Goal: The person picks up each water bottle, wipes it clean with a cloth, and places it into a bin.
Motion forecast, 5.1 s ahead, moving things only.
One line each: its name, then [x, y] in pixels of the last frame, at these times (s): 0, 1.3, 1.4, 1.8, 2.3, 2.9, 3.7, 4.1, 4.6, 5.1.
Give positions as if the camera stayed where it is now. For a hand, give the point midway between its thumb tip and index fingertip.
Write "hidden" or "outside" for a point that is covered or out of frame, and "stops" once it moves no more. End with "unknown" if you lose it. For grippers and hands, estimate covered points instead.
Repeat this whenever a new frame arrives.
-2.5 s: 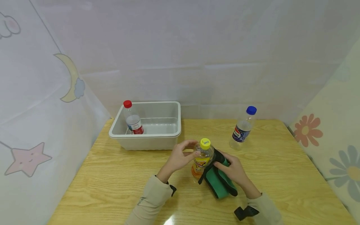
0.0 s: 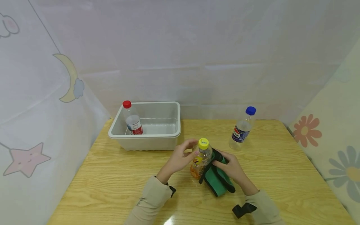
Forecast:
green cloth with black trim: [217, 174] [221, 163] [221, 163] [218, 164] [216, 168] [215, 174] [216, 175] [216, 175] [217, 165] [217, 159]
right hand: [216, 156] [224, 149] [224, 149] [221, 150] [218, 153] [215, 156] [216, 158] [217, 158] [222, 150] [222, 146]

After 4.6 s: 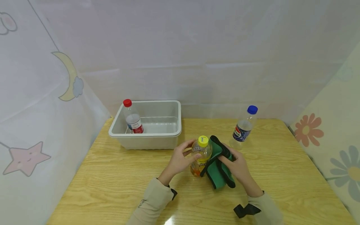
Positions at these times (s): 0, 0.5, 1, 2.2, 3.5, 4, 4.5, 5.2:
right hand: [224, 150] [223, 145] [219, 145] [216, 151] [221, 147] [218, 146] [217, 148] [214, 153]

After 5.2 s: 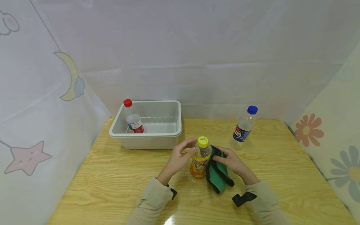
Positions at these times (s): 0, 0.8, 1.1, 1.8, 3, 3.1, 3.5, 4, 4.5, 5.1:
green cloth with black trim: [218, 171] [214, 172] [214, 172] [221, 166] [219, 165] [218, 167] [217, 173] [218, 174] [234, 177] [242, 186]
right hand: [214, 153] [215, 156] [217, 158] [223, 154] [218, 152] [218, 153] [215, 156] [217, 157] [233, 162] [239, 172]

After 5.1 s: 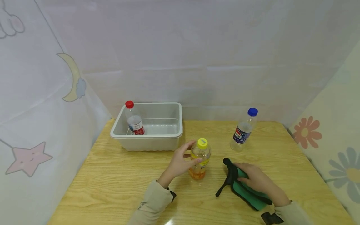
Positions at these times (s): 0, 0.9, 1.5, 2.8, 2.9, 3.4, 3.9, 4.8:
yellow-capped plastic bottle: [200, 161] [187, 161] [181, 163] [170, 159] [168, 157] [163, 146] [160, 128] [154, 107]
left hand: [202, 150] [190, 151] [183, 153] [171, 148] [169, 147] [162, 135] [154, 117] [149, 94]
right hand: [240, 173] [227, 174] [205, 144] [183, 130] [182, 130] stops

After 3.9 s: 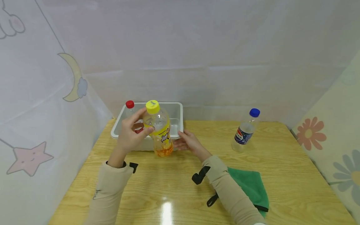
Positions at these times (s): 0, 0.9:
yellow-capped plastic bottle: [159, 129] [154, 107]
left hand: [153, 118] [149, 94]

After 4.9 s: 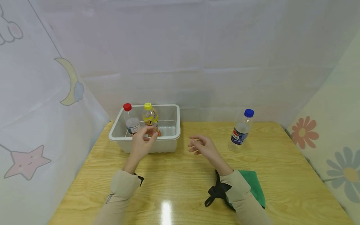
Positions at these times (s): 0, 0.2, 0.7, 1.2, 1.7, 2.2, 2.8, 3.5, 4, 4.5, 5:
green cloth with black trim: [240, 189] [240, 189] [240, 189] [240, 189] [240, 189] [239, 189] [246, 190] [258, 191] [260, 192] [264, 192] [264, 192]
left hand: [160, 132] [164, 139] [169, 150] [173, 151] [179, 152] [190, 149] [206, 145] [225, 140] [232, 129] [241, 124] [247, 124]
right hand: [194, 139] [198, 144] [210, 155] [223, 165] [235, 178] [236, 186] [244, 184] [260, 183] [263, 184] [268, 180] [269, 179]

